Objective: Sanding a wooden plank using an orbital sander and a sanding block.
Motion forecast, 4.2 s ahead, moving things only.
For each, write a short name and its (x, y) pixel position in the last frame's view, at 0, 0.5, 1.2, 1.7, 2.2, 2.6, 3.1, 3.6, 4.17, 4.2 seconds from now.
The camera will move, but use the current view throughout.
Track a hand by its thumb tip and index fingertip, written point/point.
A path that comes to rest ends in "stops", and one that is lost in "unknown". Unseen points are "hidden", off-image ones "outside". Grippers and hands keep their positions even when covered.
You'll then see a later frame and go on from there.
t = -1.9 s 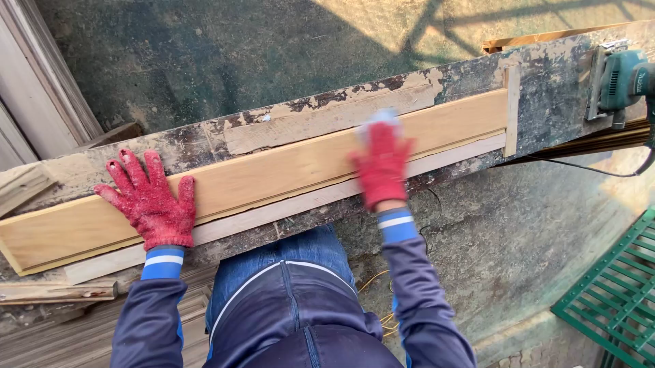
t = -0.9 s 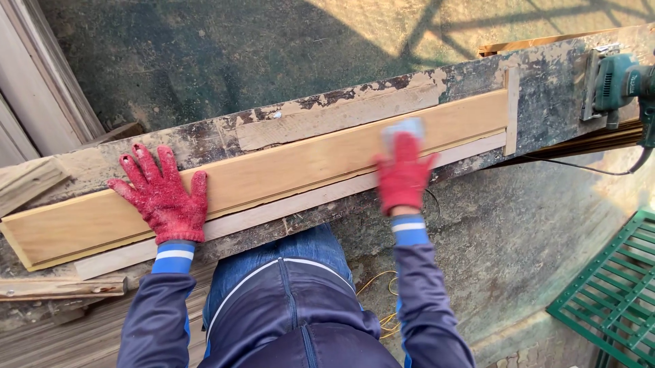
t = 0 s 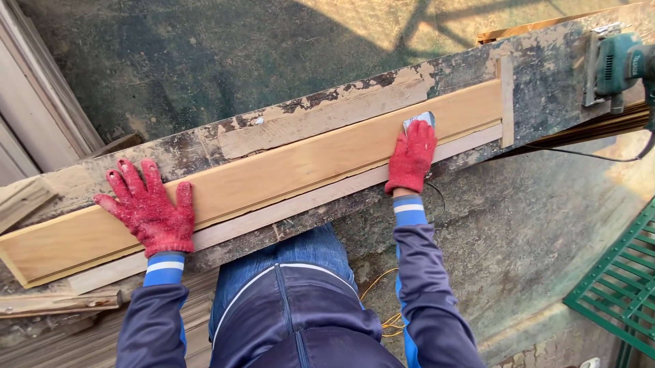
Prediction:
folded pale blue sandpaper: (419, 123) (413, 132) (308, 170) (238, 185) (365, 135) (473, 102) (449, 116) (454, 119) (422, 101) (449, 91)
left hand: (190, 183)/(146, 160) (186, 184)/(142, 158) (186, 179)/(140, 153) (170, 184)/(119, 157) (246, 160)/(199, 136) (241, 162)/(194, 137) (243, 165)/(201, 142) stops
right hand: (401, 136)/(413, 122) (398, 146)/(408, 133) (305, 184)/(301, 170) (232, 203)/(222, 182) (344, 160)/(345, 138) (451, 114)/(458, 105) (422, 130)/(436, 115) (434, 130)/(439, 121) (397, 119)/(394, 112) (423, 102)/(421, 98)

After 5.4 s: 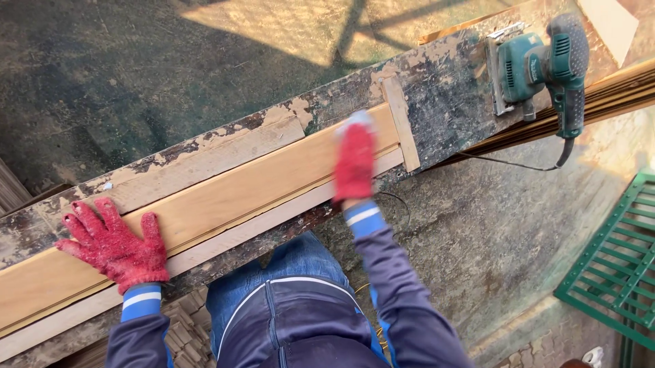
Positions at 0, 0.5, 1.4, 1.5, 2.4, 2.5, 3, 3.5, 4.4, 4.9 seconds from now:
folded pale blue sandpaper: (356, 125) (360, 146) (248, 186) (246, 194) (287, 148) (255, 181) (208, 209) (228, 177) (185, 239) outside
left hand: (153, 215)/(100, 201) (152, 215)/(102, 200) (155, 212)/(104, 199) (155, 213)/(104, 199) (155, 216)/(103, 202) (154, 216)/(102, 203) (154, 214)/(104, 201) (146, 217)/(94, 202) (160, 194)/(111, 183) (5, 294)/outside
right hand: (340, 140)/(349, 125) (348, 156)/(356, 144) (260, 201)/(250, 189) (248, 207)/(241, 200) (283, 158)/(286, 139) (276, 185)/(262, 172) (230, 208)/(214, 198) (252, 190)/(244, 170) (257, 220)/(245, 206) (75, 281)/(55, 269)

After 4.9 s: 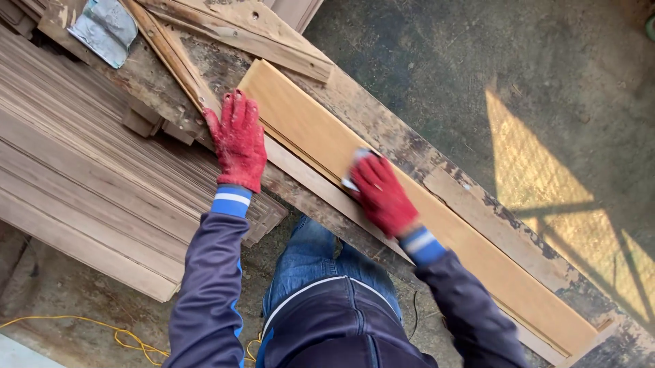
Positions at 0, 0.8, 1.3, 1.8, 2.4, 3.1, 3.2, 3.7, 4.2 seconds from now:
folded pale blue sandpaper: (360, 169) (317, 114) (556, 305) outside outside (612, 354) (606, 366) stops
left hand: (262, 126)/(252, 102) (253, 102)/(242, 78) (250, 89)/(232, 85) unknown
right hand: (347, 190)/(350, 171) (306, 147)/(313, 126) (507, 293)/(527, 286) (619, 351)/outside outside outside outside outside outside

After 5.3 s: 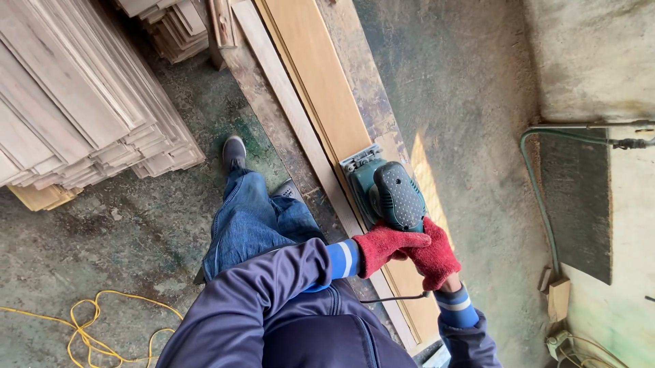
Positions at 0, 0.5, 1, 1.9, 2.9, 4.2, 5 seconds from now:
teal orbital sander: (387, 192) (357, 125) (325, 38) outside (340, 95) (395, 200) (321, 77)
left hand: (428, 242)/(421, 228) (402, 194)/(394, 189) (379, 124)/(372, 125) outside/(330, 9) (386, 158)/(379, 152) (424, 256)/(414, 249) (370, 144)/(364, 141)
right hand: (403, 229)/(408, 224) (376, 175)/(377, 177) (353, 103)/(354, 108) outside (370, 148)/(365, 150) (397, 248)/(404, 241) (348, 136)/(350, 139)

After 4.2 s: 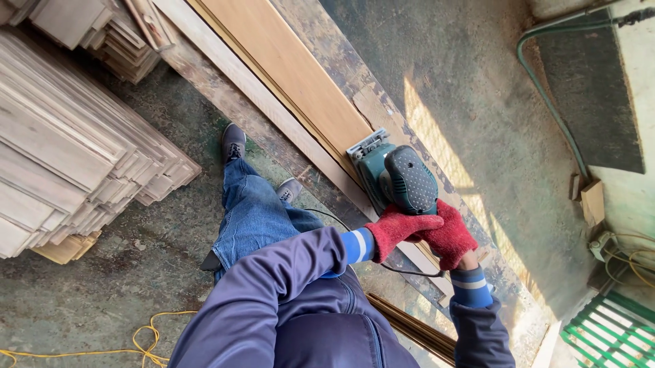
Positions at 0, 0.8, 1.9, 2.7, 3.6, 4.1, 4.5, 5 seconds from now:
teal orbital sander: (398, 180) (305, 91) outside (391, 177) (413, 216) (356, 169) (273, 94) outside
left hand: (442, 220)/(430, 214) (355, 128)/(348, 124) (269, 12)/(277, 25) (438, 219)/(425, 206) (451, 261)/(442, 251) (406, 207)/(392, 194) (329, 123)/(323, 119) (215, 8)/(232, 22)
right hand: (413, 220)/(418, 211) (329, 128)/(333, 128) (278, 39)/(280, 48) (418, 218)/(414, 212) (429, 259)/(430, 252) (381, 207)/(380, 204) (318, 134)/(316, 140) (262, 56)/(268, 67)

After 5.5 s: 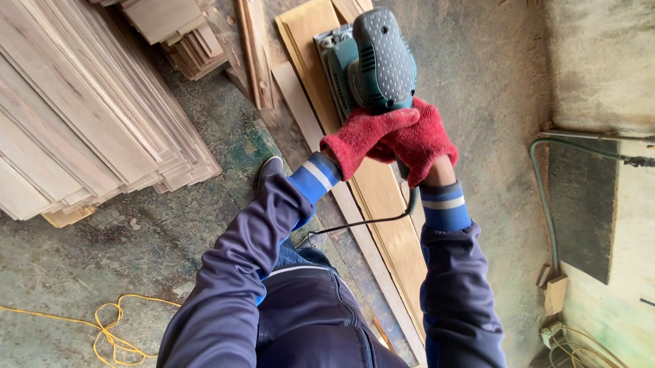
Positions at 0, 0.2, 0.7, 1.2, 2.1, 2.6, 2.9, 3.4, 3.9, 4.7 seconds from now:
teal orbital sander: (372, 66) (400, 126) (431, 252) (440, 321) (416, 251) (434, 282) (442, 335) (458, 365) (457, 324) (451, 332)
left hand: (414, 113)/(402, 116) (442, 182)/(424, 174) (465, 306)/(447, 285) outside/(452, 361) (445, 306)/(427, 283) (460, 340)/(441, 313) outside/(454, 364) outside outside/(461, 355) outside
right hand: (405, 148)/(401, 152) (425, 203)/(421, 202) (447, 322)/(444, 315) (441, 364)/(441, 357) (431, 297)/(425, 285) (443, 334)/(442, 320) outside outside outside outside

